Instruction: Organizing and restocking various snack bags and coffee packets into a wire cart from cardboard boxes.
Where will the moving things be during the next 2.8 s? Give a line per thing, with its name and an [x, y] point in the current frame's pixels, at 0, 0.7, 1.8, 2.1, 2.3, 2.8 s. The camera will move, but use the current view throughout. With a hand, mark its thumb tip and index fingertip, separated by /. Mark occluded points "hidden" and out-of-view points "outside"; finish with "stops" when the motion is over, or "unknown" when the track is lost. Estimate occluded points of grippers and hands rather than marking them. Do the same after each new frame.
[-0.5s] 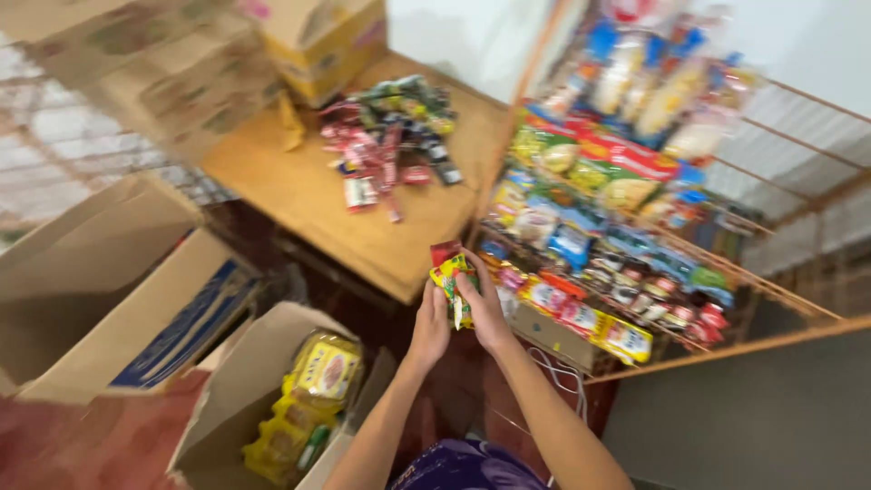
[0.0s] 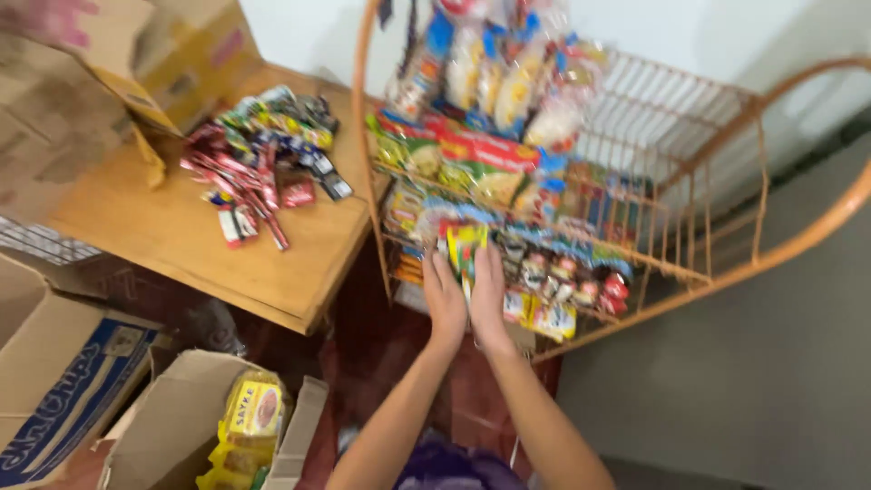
bunch of yellow, green and red packets: [465, 253] [444, 123] [458, 82] [463, 98] [470, 98] [476, 86]
left hand: [440, 258]/[435, 243] [423, 135]/[446, 128] [465, 98]/[460, 60] [469, 104]/[464, 69] [472, 105]/[467, 71] [461, 104]/[465, 71]
right hand: [482, 252]/[475, 236] [434, 147]/[460, 97] [461, 117]/[467, 61] [464, 125]/[472, 72] [463, 123]/[477, 70] [480, 119]/[513, 89]

